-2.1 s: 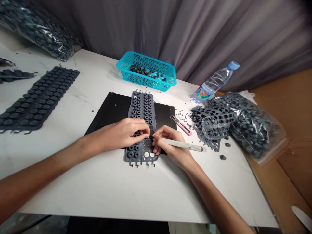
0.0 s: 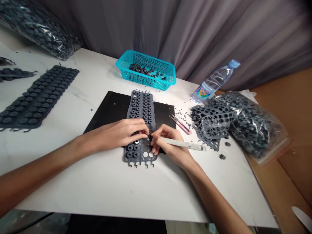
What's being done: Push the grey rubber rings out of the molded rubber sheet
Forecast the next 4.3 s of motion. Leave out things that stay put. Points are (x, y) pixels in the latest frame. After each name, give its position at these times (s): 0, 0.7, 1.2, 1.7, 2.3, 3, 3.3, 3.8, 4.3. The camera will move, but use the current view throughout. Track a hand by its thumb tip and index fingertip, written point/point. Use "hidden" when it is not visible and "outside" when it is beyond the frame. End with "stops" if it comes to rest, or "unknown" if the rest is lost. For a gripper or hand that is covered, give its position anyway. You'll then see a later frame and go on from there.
white pen-shaped craft knife: (179, 143) (179, 143) (179, 143) (180, 143) (180, 142) (180, 143) (179, 143) (177, 148) (188, 142)
left hand: (147, 136)/(148, 137) (145, 137)/(148, 138) (148, 135)/(147, 138) (148, 133)/(146, 139) (148, 134)/(148, 138) (148, 134)/(148, 139) (148, 134)/(148, 140) (146, 138)/(148, 142) (147, 130)/(148, 130)
right hand: (152, 137)/(156, 139) (153, 140)/(156, 139) (152, 139)/(156, 140) (152, 137)/(157, 139) (152, 137)/(157, 138) (151, 138)/(156, 139) (152, 139)/(156, 139) (151, 140)/(155, 143) (159, 129)/(162, 133)

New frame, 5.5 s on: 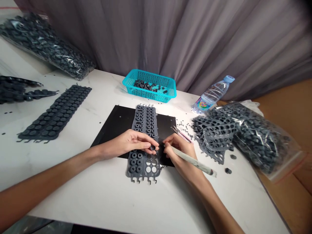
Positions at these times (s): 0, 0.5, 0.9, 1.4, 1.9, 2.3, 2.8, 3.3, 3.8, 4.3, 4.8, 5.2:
white pen-shaped craft knife: (189, 159) (184, 160) (182, 156) (185, 154) (182, 153) (180, 154) (179, 155) (179, 155) (179, 156) (178, 166) (178, 162) (180, 156)
grey rubber ring: (153, 148) (150, 130) (147, 81) hidden hidden hidden hidden hidden hidden hidden hidden hidden
left hand: (151, 145)/(158, 145) (151, 134)/(154, 130) (149, 81)/(146, 79) (149, 101)/(150, 95) (150, 148)/(151, 142) (149, 152)/(149, 150) (148, 149)/(148, 149) stops
right hand: (167, 145)/(166, 147) (166, 144)/(165, 147) (167, 142)/(166, 147) (164, 146)/(164, 144) (158, 147)/(159, 148) (158, 151)/(158, 149) (158, 152)/(157, 151) (158, 152)/(157, 151) (158, 152)/(157, 151) (154, 152)/(158, 158) (156, 153)/(157, 156) (157, 153)/(157, 153)

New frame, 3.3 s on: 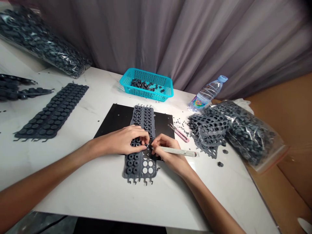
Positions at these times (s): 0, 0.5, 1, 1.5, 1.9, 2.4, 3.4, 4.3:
white pen-shaped craft knife: (175, 151) (175, 152) (174, 161) (174, 157) (176, 152) (177, 153) (180, 152) (177, 155)
right hand: (156, 149)/(154, 148) (156, 149)/(154, 148) (152, 149)/(156, 154) (154, 150)/(154, 152) (154, 149)/(155, 149) (155, 151)/(154, 151) (155, 148)/(155, 147) (154, 151)/(155, 152)

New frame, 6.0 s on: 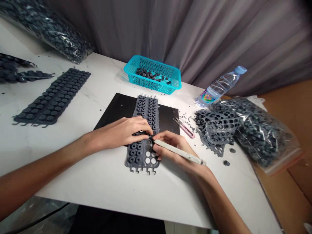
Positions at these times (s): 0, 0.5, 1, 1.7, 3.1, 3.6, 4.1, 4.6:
white pen-shaped craft knife: (177, 151) (185, 145) (181, 147) (181, 148) (179, 153) (187, 146) (187, 147) (187, 150)
grey rubber ring: (151, 138) (153, 137) (153, 138) (152, 138) hidden (150, 123) (152, 127) (150, 128)
left hand: (149, 137)/(151, 137) (149, 135)/(152, 137) (149, 134)/(151, 137) (149, 135)/(152, 137) (150, 136)/(150, 139) (151, 120)/(153, 122) (152, 122)/(158, 124) (151, 124)/(157, 126)
right hand: (155, 146)/(155, 141) (158, 135)/(159, 139) (155, 139)/(157, 139) (155, 139)/(157, 139) (156, 141)/(156, 144) (162, 133)/(163, 135) (162, 133)/(163, 137) (164, 133)/(165, 139)

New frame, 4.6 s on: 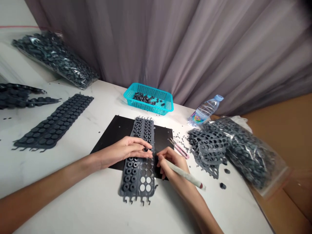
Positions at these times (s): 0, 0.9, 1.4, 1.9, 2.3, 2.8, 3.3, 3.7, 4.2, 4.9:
white pen-shaped craft knife: (181, 172) (181, 174) (181, 174) (176, 169) (175, 171) (173, 171) (172, 173) (173, 176) (184, 168) (177, 171)
grey rubber ring: hidden hidden hidden (150, 156) (147, 159) (147, 159) (148, 160) (137, 127) (145, 148) (149, 132)
left hand: (147, 146)/(152, 147) (148, 125)/(147, 125) (151, 121)/(154, 119) (144, 157)/(148, 156) (144, 159)/(148, 158) (145, 158)/(148, 157) (145, 158)/(147, 158) (140, 130)/(139, 131) (145, 146)/(151, 146) (148, 130)/(152, 128)
right hand: (159, 155)/(160, 160) (166, 154)/(165, 162) (164, 154)/(163, 158) (156, 161)/(155, 160) (154, 161)/(154, 162) (152, 162)/(152, 164) (153, 163)/(152, 163) (153, 163)/(153, 166) (162, 155)/(162, 155) (162, 156)/(160, 159)

